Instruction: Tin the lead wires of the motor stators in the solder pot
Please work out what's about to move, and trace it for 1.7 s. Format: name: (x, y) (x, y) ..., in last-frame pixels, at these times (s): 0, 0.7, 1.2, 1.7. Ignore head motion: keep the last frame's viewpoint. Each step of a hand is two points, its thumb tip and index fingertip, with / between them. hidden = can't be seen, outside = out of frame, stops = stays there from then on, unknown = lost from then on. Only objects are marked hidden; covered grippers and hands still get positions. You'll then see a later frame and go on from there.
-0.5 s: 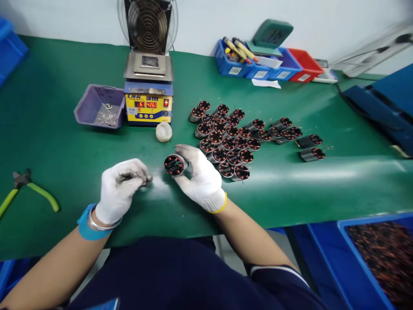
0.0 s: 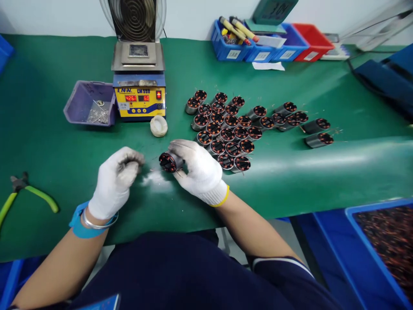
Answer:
cylindrical motor stator with copper windings: (170, 162) (178, 156) (180, 140) (167, 129)
left hand: (140, 164)/(144, 167) (139, 144)/(137, 147) (162, 134)/(145, 112) (153, 135)/(143, 115)
right hand: (177, 165)/(166, 148) (178, 161)/(177, 142) (176, 148)/(181, 131) (165, 138)/(166, 122)

